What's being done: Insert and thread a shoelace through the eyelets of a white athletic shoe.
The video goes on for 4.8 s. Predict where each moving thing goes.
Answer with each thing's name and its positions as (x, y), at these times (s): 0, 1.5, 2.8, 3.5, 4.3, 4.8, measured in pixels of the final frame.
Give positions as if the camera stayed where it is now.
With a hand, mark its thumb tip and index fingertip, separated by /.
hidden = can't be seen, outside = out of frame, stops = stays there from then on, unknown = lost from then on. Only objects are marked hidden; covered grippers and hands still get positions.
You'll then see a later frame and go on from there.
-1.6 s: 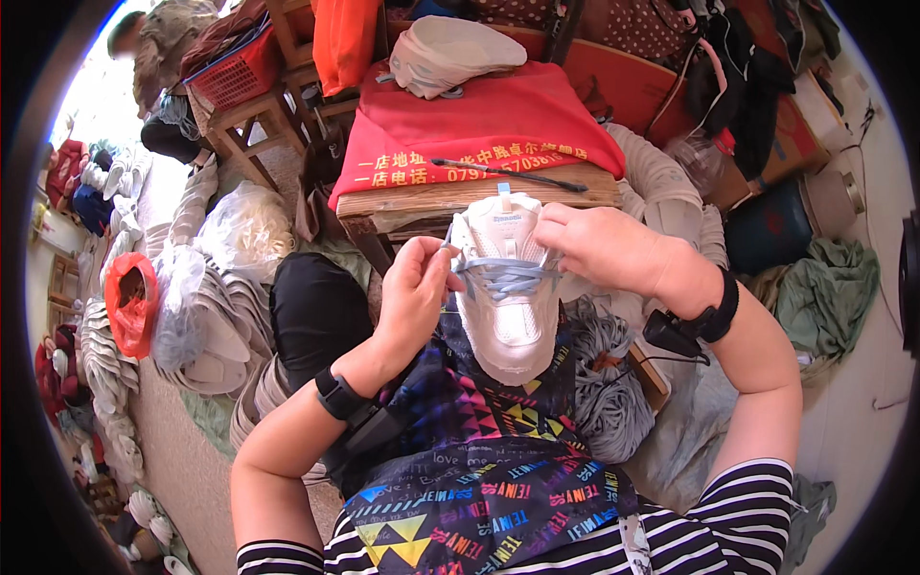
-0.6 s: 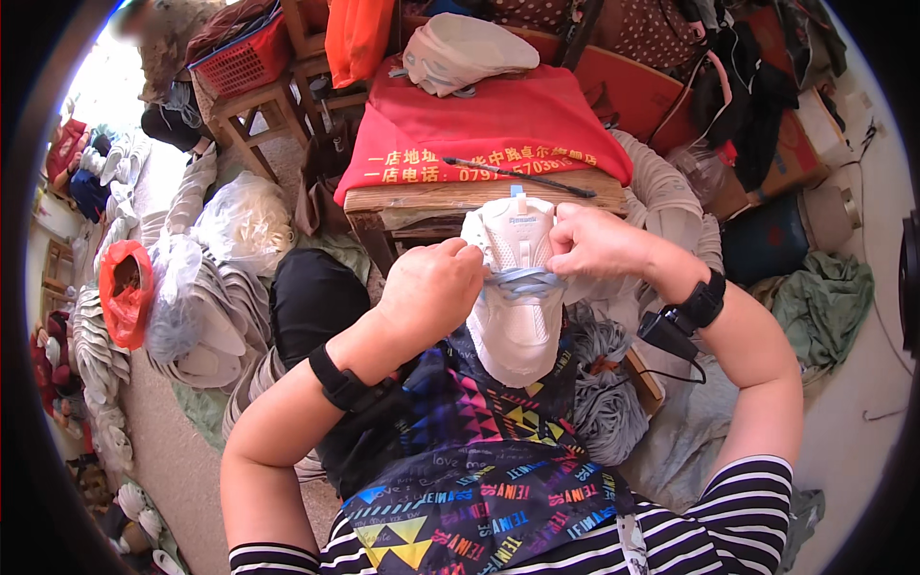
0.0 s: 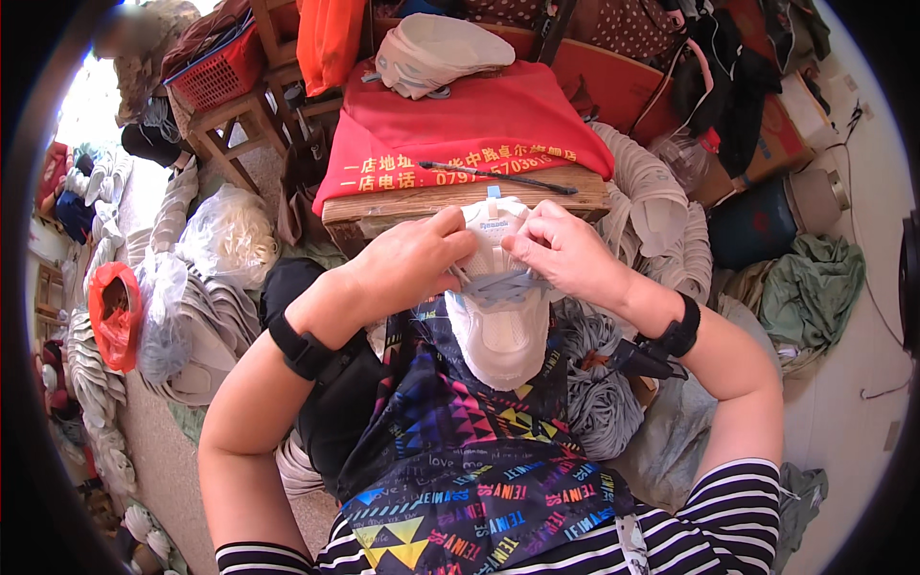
light blue shoelace: (502, 285) (465, 286) (488, 285) (511, 279) (505, 290) (504, 278)
left hand: (452, 285)/(458, 259) (411, 213)/(429, 226) (456, 274)/(449, 269) (478, 257)/(473, 254) (484, 257)/(479, 251) (455, 264)/(449, 252)
right hand: (509, 246)/(522, 254) (496, 252)/(489, 235) (464, 207)/(460, 191) (506, 200)/(510, 169) (531, 260)/(533, 245) (572, 229)/(574, 223)

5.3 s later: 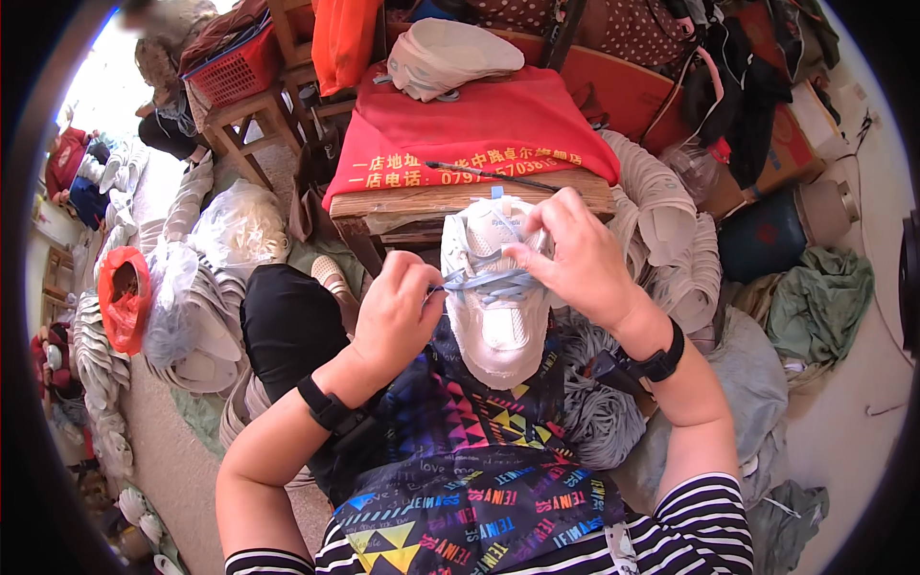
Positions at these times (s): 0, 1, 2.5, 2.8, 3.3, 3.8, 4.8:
left hand: (437, 296)/(434, 277) (460, 272)/(455, 266) (238, 204)/(240, 203) (401, 231)/(400, 222) (487, 267)/(482, 260) (471, 286)/(472, 270) (459, 266)/(450, 252)
right hand: (525, 241)/(538, 227) (764, 215)/(759, 217) (595, 234)/(605, 256) (584, 228)/(582, 216) (530, 257)/(540, 234) (529, 256)/(536, 242) (532, 268)/(535, 257)

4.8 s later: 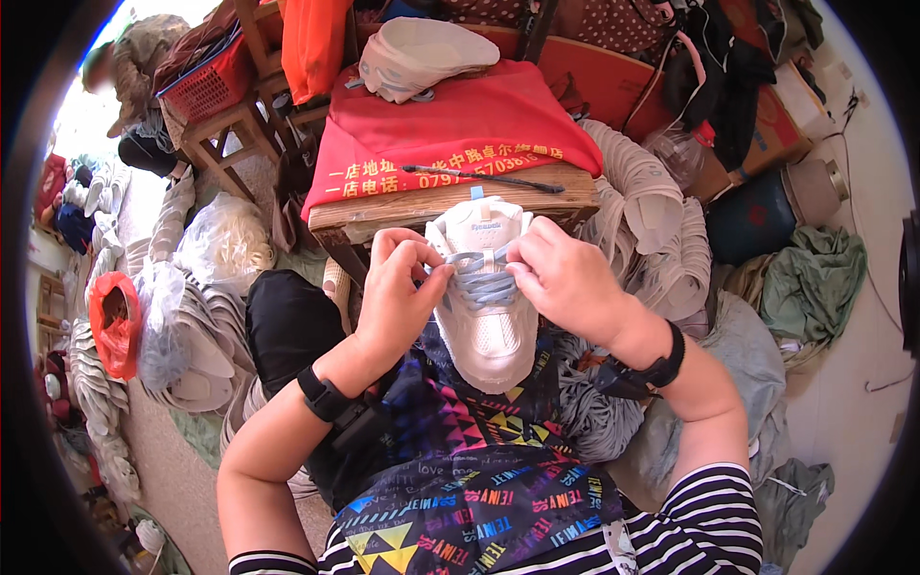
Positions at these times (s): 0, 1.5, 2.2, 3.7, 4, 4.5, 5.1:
light blue shoelace: (484, 280) (477, 281) (484, 283) (475, 281) (473, 282) (466, 280) (477, 280)
left hand: (443, 271)/(433, 257) (436, 274)/(428, 266) (446, 268)/(430, 256) (404, 264)/(390, 299) (383, 236)/(373, 268) (376, 244)/(392, 252) (303, 239)/(316, 242)
right hand: (518, 268)/(520, 257) (511, 306)/(505, 294) (528, 279)/(520, 285) (494, 259)/(512, 253) (496, 262)/(507, 259) (488, 274)/(502, 258) (528, 263)/(533, 263)

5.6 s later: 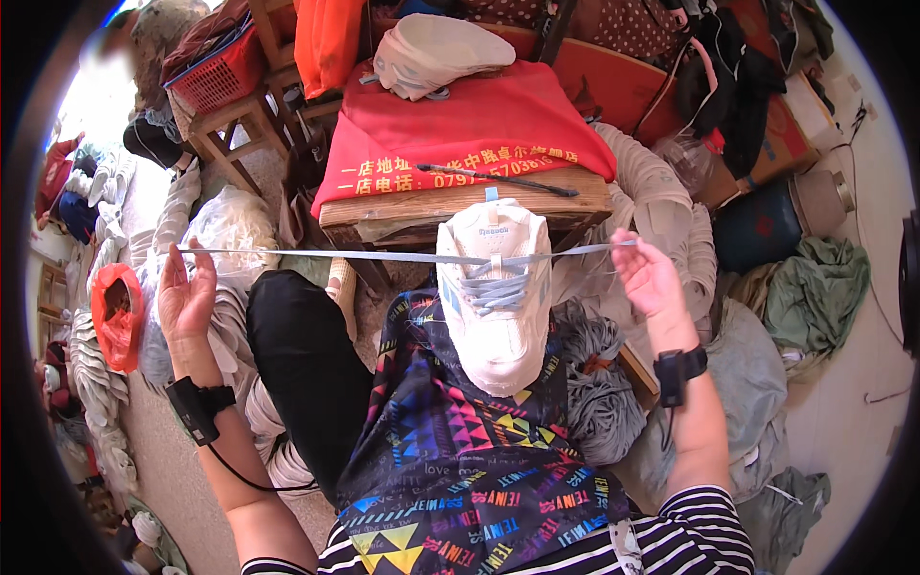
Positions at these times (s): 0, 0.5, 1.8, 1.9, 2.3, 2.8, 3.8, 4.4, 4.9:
white athletic shoe: (494, 298) (490, 297) (492, 297) (491, 297) (497, 299) (494, 300) (490, 324) (492, 308) (482, 318)
light blue shoelace: (494, 283) (489, 287) (493, 286) (491, 285) (491, 289) (491, 283) (490, 302) (491, 289) (479, 294)
left hand: (170, 253)/(176, 243) (229, 238)/(227, 214) (445, 275)/(444, 296) (448, 274)/(444, 296) (437, 272)/(453, 246) (441, 278)/(444, 264) outside/(491, 4) (450, 281)/(441, 283) (438, 272)/(429, 271)
right hand: (635, 238)/(623, 235) (657, 280)/(652, 271) (536, 264)/(543, 261) (537, 267)/(543, 262) (541, 264)/(533, 240) (525, 261)/(535, 257) (526, 40)/(487, 41) (450, 121)/(415, 166) outside/(350, 44)

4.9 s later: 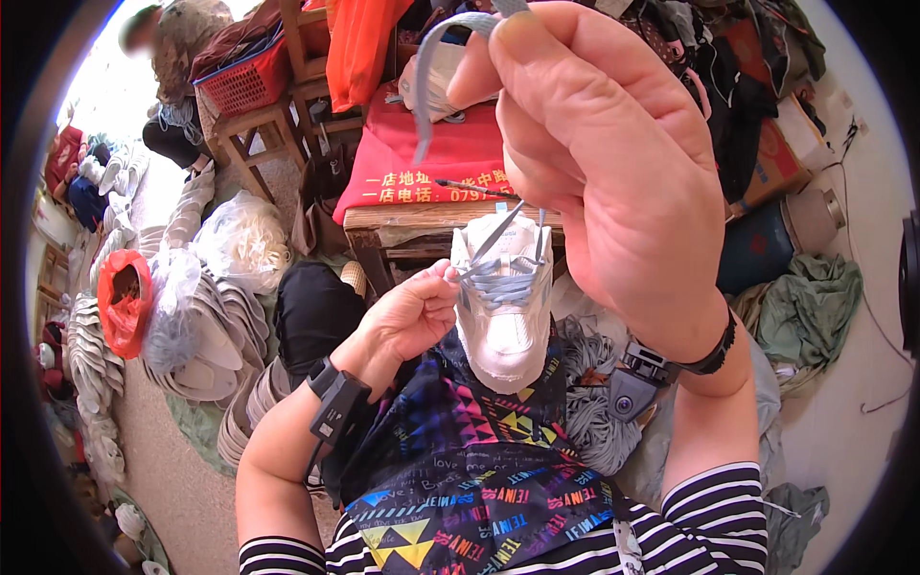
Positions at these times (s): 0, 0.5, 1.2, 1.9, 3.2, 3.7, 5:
light blue shoelace: (502, 280) (521, 279) (505, 281) (505, 284) (505, 286) (504, 287) (494, 282)
left hand: (457, 275)/(449, 273) (531, 235)/(548, 214) (327, 195)/(334, 209) (356, 223)/(376, 219) (453, 269)/(461, 247) (469, 270)/(463, 263) (471, 162)/(483, 160)
right hand: (512, 36)/(461, 74) outside (731, 162)/(718, 153) (553, 270)/(552, 284) (562, 271)/(546, 249) (538, 269)/(549, 263) (478, 204)/(480, 168)

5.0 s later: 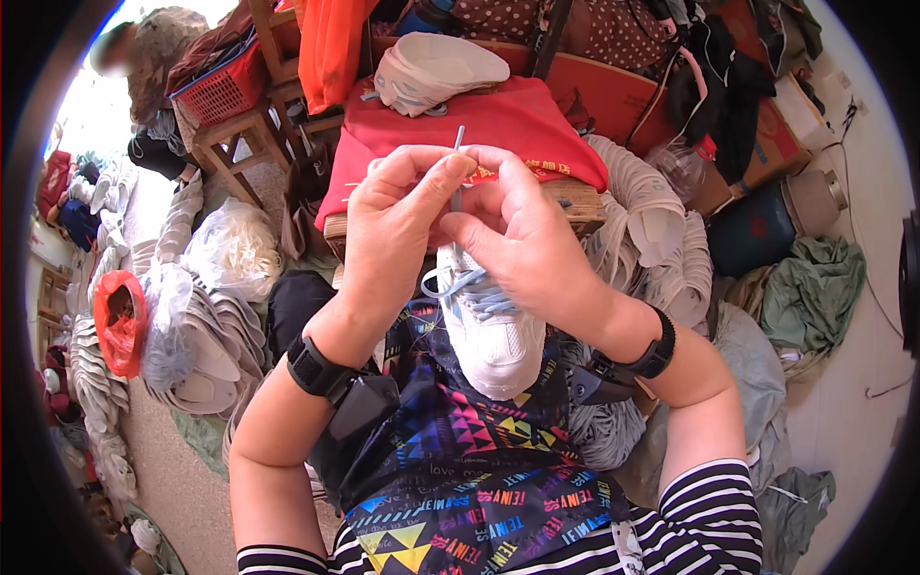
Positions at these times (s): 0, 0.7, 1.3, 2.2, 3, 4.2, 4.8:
white athletic shoe: (493, 309) (494, 303) (494, 303) (495, 303) (496, 299) (506, 304) (477, 251)
light blue shoelace: (479, 290) (494, 284) (493, 286) (494, 285) (499, 279) (514, 294) (464, 274)
left hand: (446, 162)/(460, 158) (401, 245)/(406, 237) (435, 262)/(435, 262) (440, 261)/(448, 243) (460, 226)/(461, 236) outside (188, 530)/(274, 513)
right hand: (456, 208)/(457, 167) (563, 228)/(556, 229) (553, 257)/(555, 249) (540, 253)/(529, 237) (519, 222)/(529, 221) (554, 255)/(527, 252) (549, 212)/(497, 181)

